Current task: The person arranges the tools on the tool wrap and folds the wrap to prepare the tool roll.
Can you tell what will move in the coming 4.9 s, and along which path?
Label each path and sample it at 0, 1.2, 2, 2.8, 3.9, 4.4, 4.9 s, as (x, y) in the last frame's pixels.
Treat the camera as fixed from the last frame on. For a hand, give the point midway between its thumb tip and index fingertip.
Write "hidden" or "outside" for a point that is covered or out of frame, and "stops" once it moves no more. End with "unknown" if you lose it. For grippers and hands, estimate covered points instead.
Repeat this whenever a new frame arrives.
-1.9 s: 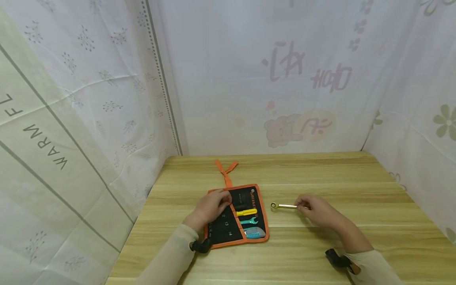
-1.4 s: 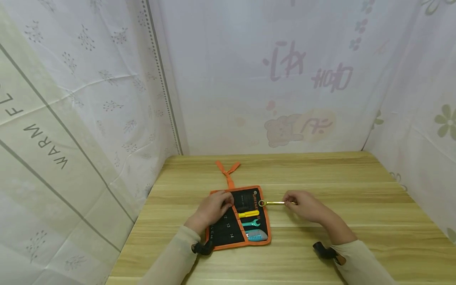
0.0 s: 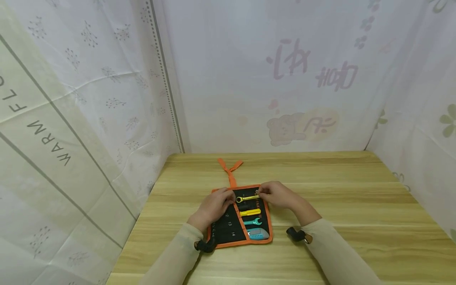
gold combination wrench: (250, 198) (246, 198) (245, 200) (248, 202) (240, 203) stops
right hand: (253, 197) (246, 196) (241, 201) (251, 203) (238, 204) (238, 204) (243, 204)

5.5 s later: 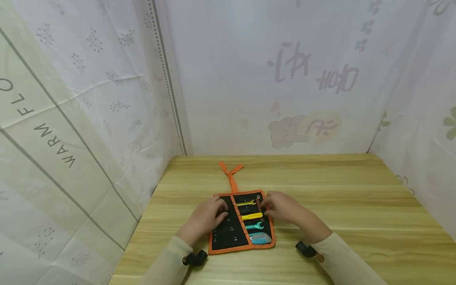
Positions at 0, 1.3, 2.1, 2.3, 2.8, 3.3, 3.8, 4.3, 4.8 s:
black tool wrap with orange trim: (242, 222) (244, 222) (258, 222) (260, 221) stops
left hand: (222, 215) (216, 229) (230, 227) (232, 226) (234, 227) (237, 241) (237, 248) (234, 240) (235, 236)
right hand: (258, 213) (267, 227) (280, 229) (283, 228) (284, 230) (280, 241) (281, 248) (281, 243) (282, 239)

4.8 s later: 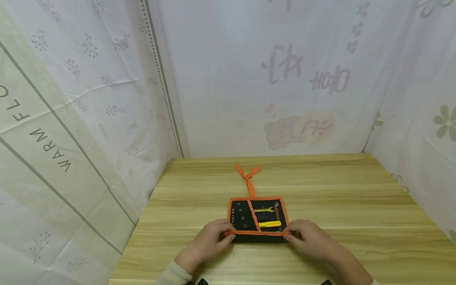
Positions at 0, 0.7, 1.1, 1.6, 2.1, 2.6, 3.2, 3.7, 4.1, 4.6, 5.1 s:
black tool wrap with orange trim: (258, 220) (258, 220) (258, 220) (259, 222) (258, 222) (260, 229) (260, 229) (259, 228) (259, 227) (258, 229) (259, 235)
right hand: (277, 239) (279, 237) (277, 239) (278, 240) (277, 234) (276, 232) stops

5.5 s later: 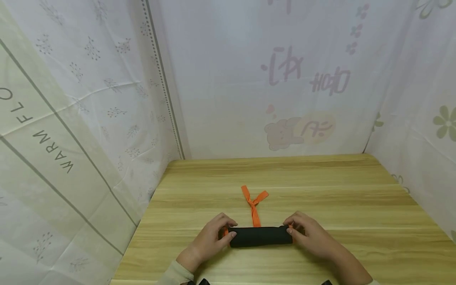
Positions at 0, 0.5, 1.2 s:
right hand: (280, 230) (279, 233) (279, 240)

